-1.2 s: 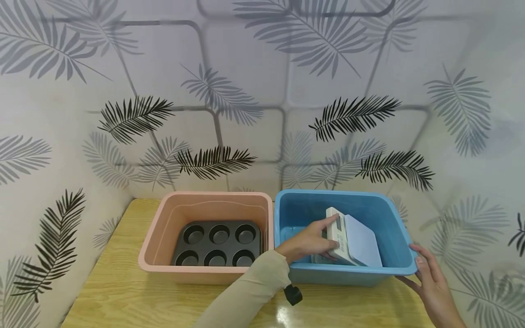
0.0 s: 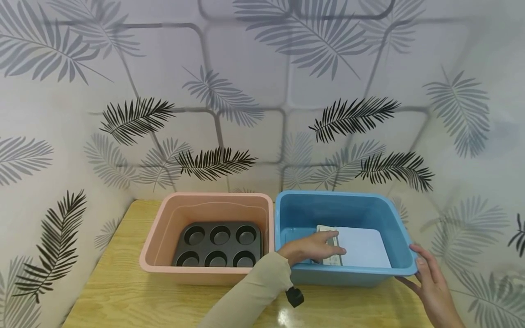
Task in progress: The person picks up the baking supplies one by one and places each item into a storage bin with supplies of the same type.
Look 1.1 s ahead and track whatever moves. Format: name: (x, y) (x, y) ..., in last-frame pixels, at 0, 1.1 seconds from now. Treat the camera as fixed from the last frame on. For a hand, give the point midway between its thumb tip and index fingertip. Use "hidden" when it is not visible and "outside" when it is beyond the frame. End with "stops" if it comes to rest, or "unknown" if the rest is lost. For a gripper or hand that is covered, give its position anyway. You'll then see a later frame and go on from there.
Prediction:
left hand: (337, 236) (324, 219)

